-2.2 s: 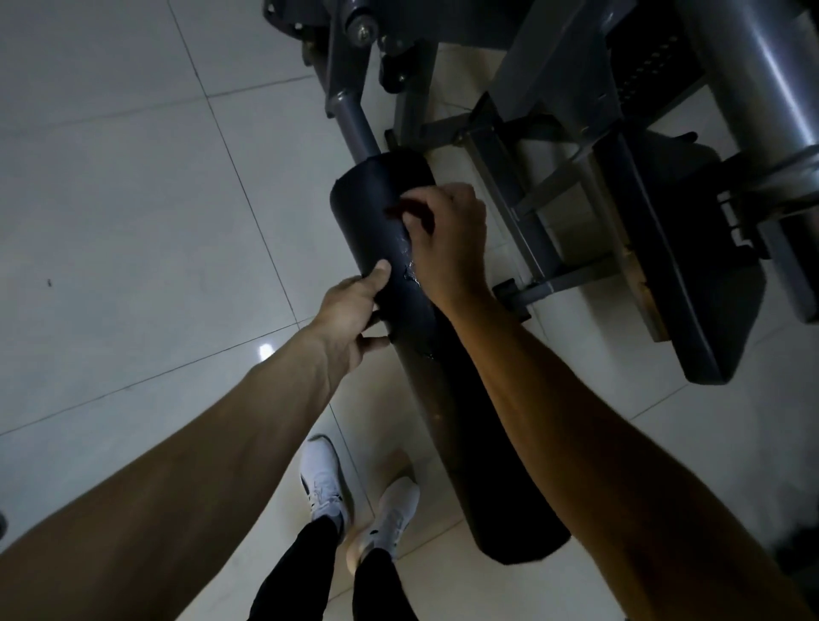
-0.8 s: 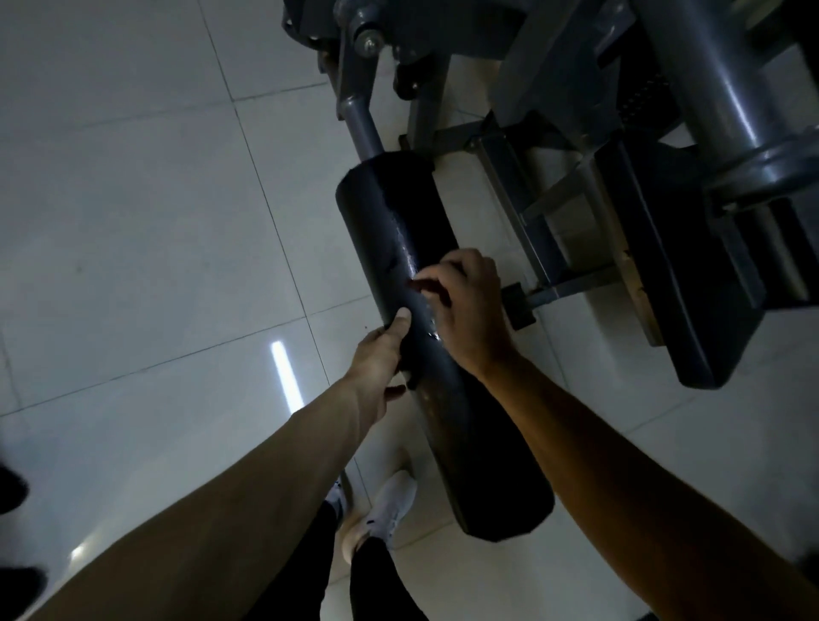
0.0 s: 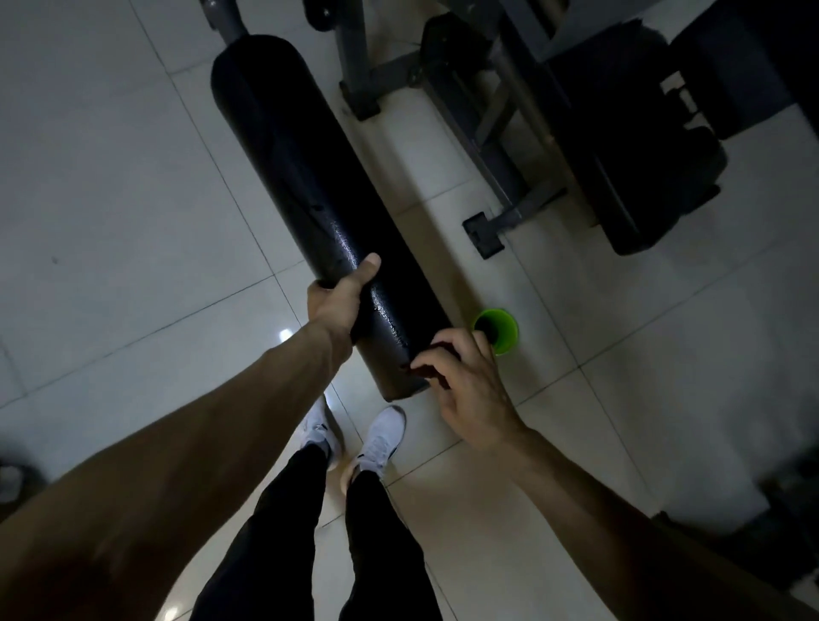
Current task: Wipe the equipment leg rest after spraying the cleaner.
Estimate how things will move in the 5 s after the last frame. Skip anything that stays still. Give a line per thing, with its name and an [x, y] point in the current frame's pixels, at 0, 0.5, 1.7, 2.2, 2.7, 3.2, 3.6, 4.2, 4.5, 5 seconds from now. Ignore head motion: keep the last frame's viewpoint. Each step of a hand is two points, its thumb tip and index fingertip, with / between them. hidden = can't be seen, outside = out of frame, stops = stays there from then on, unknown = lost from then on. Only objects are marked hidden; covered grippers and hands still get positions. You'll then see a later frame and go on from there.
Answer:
dark red towel: [435, 361] [456, 255] [239, 150] outside [42, 261] [212, 498] [269, 585] outside outside [419, 83]
clear pink spray bottle: outside outside [409, 98] [257, 297] [295, 387] [379, 542] [443, 546] [640, 54] outside outside
black padded leg rest roller: [335, 218] [343, 222] [346, 232] stops
left hand: [380, 259]/[355, 277] [380, 201]/[380, 234] [198, 29]/[266, 94] outside [41, 197]/[87, 238] [216, 451]/[258, 464] [280, 536]/[327, 547] outside outside [431, 0]/[446, 68]
right hand: [436, 376]/[418, 362] [439, 263]/[464, 224] outside [107, 202]/[157, 207] [181, 328]/[211, 339] [312, 564]/[341, 563] outside/[436, 605] outside outside outside

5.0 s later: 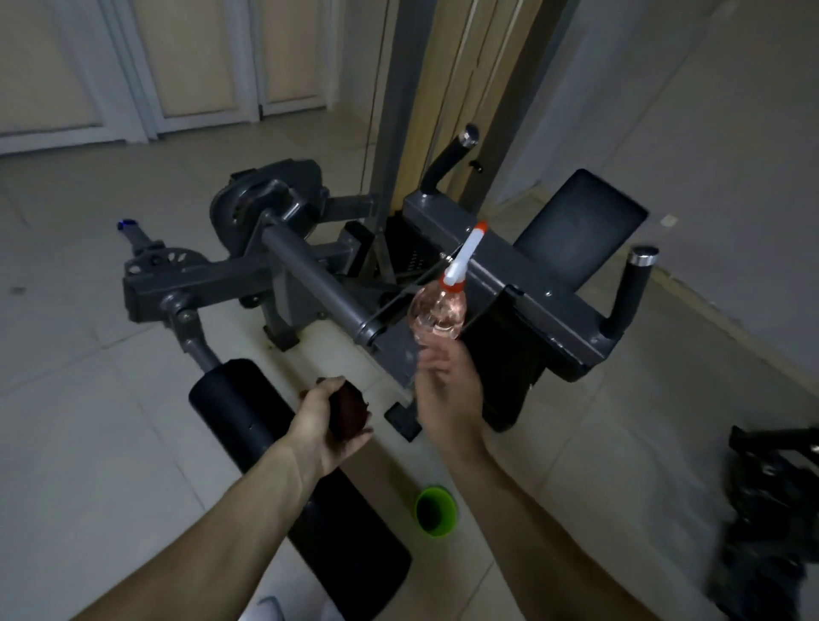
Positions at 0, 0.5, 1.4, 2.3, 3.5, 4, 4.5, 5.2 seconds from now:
dark red towel: [347, 410] [286, 426] [250, 413] [218, 401] [289, 444] [296, 456] [225, 404] [221, 419]
left hand: [347, 379]/[359, 394] [255, 432]/[269, 438] [281, 447]/[227, 426] [285, 439]/[209, 436] [266, 469]/[232, 447] [265, 471]/[237, 450] [265, 470]/[232, 458] [254, 503]/[255, 468]
right hand: [420, 372]/[423, 338] [286, 423]/[278, 408] [252, 425]/[239, 411] [220, 408]/[213, 401] [286, 450]/[272, 434] [291, 480]/[286, 438] [233, 414]/[214, 392] [222, 440]/[212, 419]

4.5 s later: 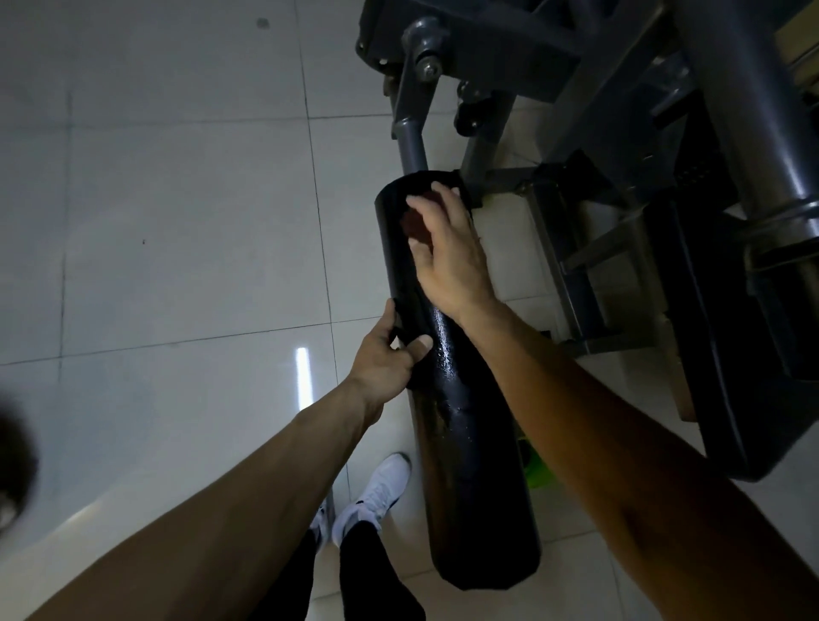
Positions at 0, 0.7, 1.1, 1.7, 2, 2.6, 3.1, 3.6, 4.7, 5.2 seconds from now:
dark red towel: [417, 224] [406, 241] [441, 394] [461, 363] [473, 367] [510, 492] [488, 537] [445, 376] [465, 529] [488, 564]
black padded leg rest roller: [454, 375] [457, 376] [456, 371] [455, 372] [457, 373] [448, 366] [444, 363] [433, 358] [439, 371] [449, 377]
left hand: [428, 336]/[394, 296] [397, 364]/[416, 326] [398, 356]/[422, 331] [422, 348]/[404, 318] [424, 349]/[425, 333] [446, 387]/[437, 396] [453, 396]/[442, 405] [409, 418]/[427, 415] [412, 438]/[428, 438] [445, 448]/[444, 455]
right hand: [420, 243]/[412, 201] [396, 269]/[395, 236] [443, 422]/[434, 390] [459, 377]/[460, 342] [471, 369]/[477, 331] [505, 496]/[515, 462] [479, 548]/[495, 506] [436, 388]/[452, 352] [450, 543]/[454, 514] [489, 574]/[499, 546]

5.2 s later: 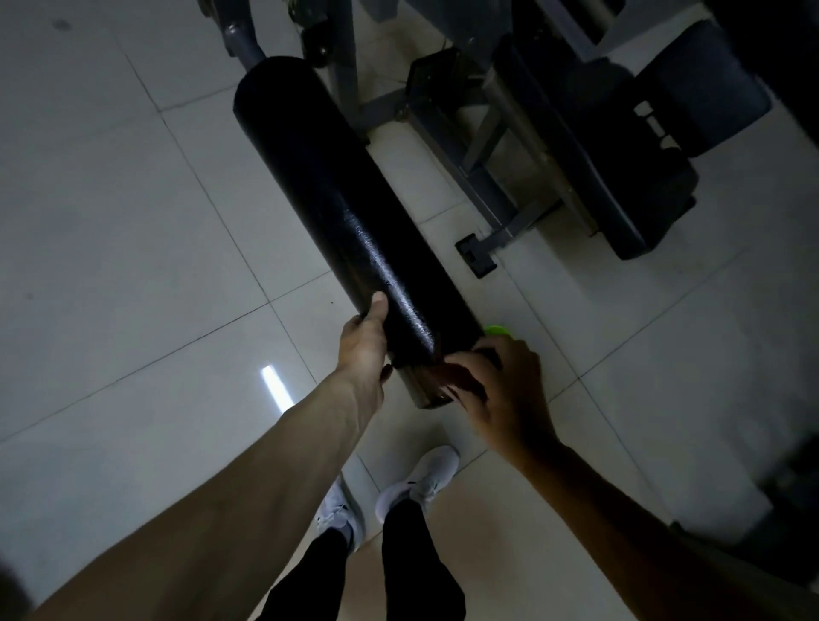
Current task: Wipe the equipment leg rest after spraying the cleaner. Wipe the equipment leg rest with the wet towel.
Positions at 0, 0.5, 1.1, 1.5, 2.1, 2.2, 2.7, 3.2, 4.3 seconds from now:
dark red towel: [456, 375] [444, 287] [432, 362] [450, 363] [435, 354] [402, 313] [350, 214] [253, 82] [516, 389]
black padded leg rest roller: [358, 233] [344, 232] [351, 224] [348, 229] [350, 231] [353, 234] [375, 260] [390, 272] [366, 237]
left hand: [379, 294]/[386, 311] [424, 295]/[405, 320] [431, 298]/[415, 326] [423, 295]/[410, 324] [342, 269]/[364, 285] [343, 266]/[363, 277] [305, 206]/[317, 227] [307, 203]/[317, 217] [475, 344]/[476, 333]
right hand: [459, 382]/[458, 358] [441, 286]/[445, 257] [422, 380]/[406, 368] [451, 389]/[439, 356] [438, 365]/[425, 330] [407, 314]/[399, 282] [350, 227]/[351, 199] [244, 97]/[240, 66] [524, 418]/[516, 357]

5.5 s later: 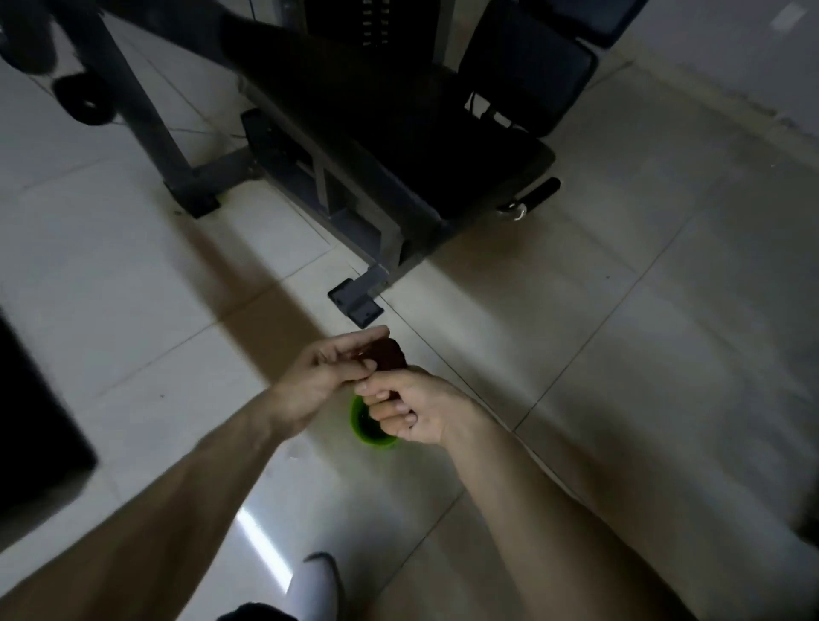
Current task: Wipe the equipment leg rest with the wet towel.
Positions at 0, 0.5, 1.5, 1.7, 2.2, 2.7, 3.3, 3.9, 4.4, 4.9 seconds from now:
dark red towel: [383, 357] [375, 389] [373, 407] [372, 402] [377, 404] [381, 405] [447, 405] outside outside outside
black padded leg rest roller: [32, 429] [32, 429] [32, 429] [32, 429] [32, 429] [32, 429] [32, 429] [32, 429] outside outside
left hand: [375, 374]/[385, 336] [375, 386]/[376, 387] [366, 381]/[360, 412] [363, 380]/[357, 408] [365, 372]/[366, 396] [371, 391]/[369, 401] [416, 386]/[424, 383] outside outside outside
right hand: [357, 395]/[374, 388] [369, 407]/[386, 388] [378, 373]/[365, 396] [377, 371]/[374, 388] [386, 370]/[378, 383] [388, 377]/[380, 393] [437, 395]/[449, 388] outside outside outside

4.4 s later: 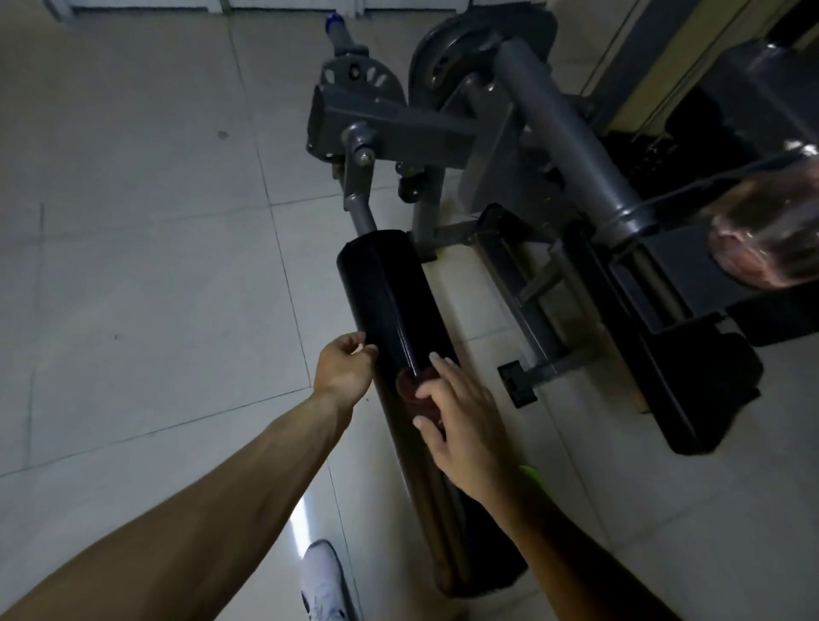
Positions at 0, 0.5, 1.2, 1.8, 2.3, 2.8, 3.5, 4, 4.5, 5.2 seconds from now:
dark red towel: [422, 389] [376, 273] [403, 356] [362, 252] [417, 421] [460, 505] [356, 238] [403, 360] [497, 599] [378, 270]
black padded leg rest roller: [422, 403] [431, 405] [436, 405] [442, 401] [431, 388] [418, 379] [442, 397] [431, 389] [415, 371] [438, 396]
left hand: [373, 349]/[374, 341] [370, 315]/[378, 319] [374, 335]/[374, 337] [377, 356]/[369, 346] [378, 373]/[410, 398] [392, 368]/[406, 390] [369, 312]/[386, 337] [387, 371]/[408, 389] [427, 386]/[420, 403] [369, 335]/[391, 361]
right hand: [417, 420]/[418, 390] [388, 277]/[377, 265] [424, 377]/[398, 367] [373, 262]/[360, 242] [427, 440]/[415, 424] [462, 512]/[448, 500] [357, 234]/[354, 220] [402, 366]/[398, 358] [494, 602]/[484, 597] [378, 268]/[380, 257]

